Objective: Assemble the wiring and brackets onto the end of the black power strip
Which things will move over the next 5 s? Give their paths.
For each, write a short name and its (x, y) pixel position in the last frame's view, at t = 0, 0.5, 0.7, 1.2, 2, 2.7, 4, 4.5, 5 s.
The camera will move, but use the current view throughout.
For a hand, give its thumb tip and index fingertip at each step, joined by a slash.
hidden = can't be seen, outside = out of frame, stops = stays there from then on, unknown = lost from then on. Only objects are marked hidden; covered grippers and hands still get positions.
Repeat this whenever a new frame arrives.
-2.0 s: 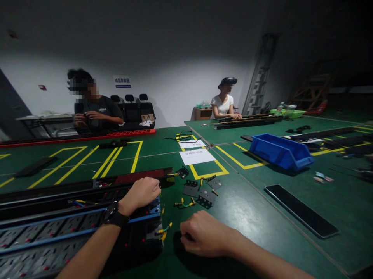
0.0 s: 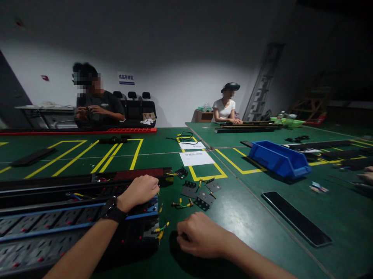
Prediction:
right hand: (181, 240)/(186, 243) (181, 241)/(186, 244) (182, 241)/(186, 244) (181, 240)/(186, 244) (181, 241)/(186, 244) (182, 240)/(186, 244) (181, 240)/(186, 245) (182, 239)/(186, 244) (214, 190)/(210, 187)

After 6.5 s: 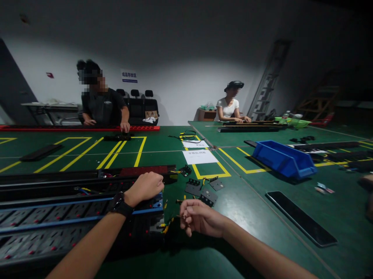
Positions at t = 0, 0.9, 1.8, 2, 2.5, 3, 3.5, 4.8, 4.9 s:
left hand: (159, 182)/(156, 189) (176, 187)/(166, 192) (167, 211)/(170, 212) (162, 208)/(164, 210) (163, 215)/(166, 216) (164, 218)/(165, 219) (169, 226)/(165, 227) (168, 226)/(168, 228) (168, 226)/(169, 227)
right hand: (186, 211)/(183, 215) (187, 194)/(174, 208) (187, 202)/(170, 205) (185, 201)/(173, 201) (183, 220)/(176, 218) (183, 227)/(172, 225) (184, 230)/(173, 226) stops

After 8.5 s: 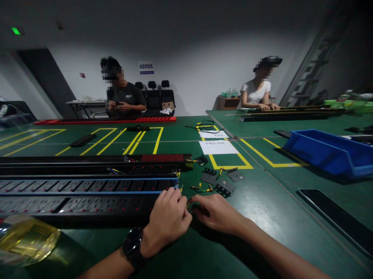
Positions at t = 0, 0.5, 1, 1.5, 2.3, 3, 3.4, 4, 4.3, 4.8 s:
dark gray end plate: (236, 176) (236, 176) (236, 176) (236, 176) (236, 176) (236, 176) (236, 175) (208, 192) (199, 201) (195, 207)
left hand: (182, 207)/(183, 209) (181, 206)/(182, 209) (181, 206)/(183, 207) (182, 205)/(183, 208) (182, 206)/(184, 208) (183, 206)/(184, 209) (183, 207)/(184, 209) (192, 215)/(186, 206) (195, 221)/(187, 205) (197, 221)/(187, 206)
right hand: (199, 211)/(191, 207) (198, 212)/(191, 208) (197, 211)/(191, 207) (198, 211)/(191, 207) (229, 173)/(227, 172) (242, 168)/(237, 165) (236, 172)/(233, 171) (208, 190)/(199, 184) (205, 204)/(194, 197) (199, 211)/(196, 205)

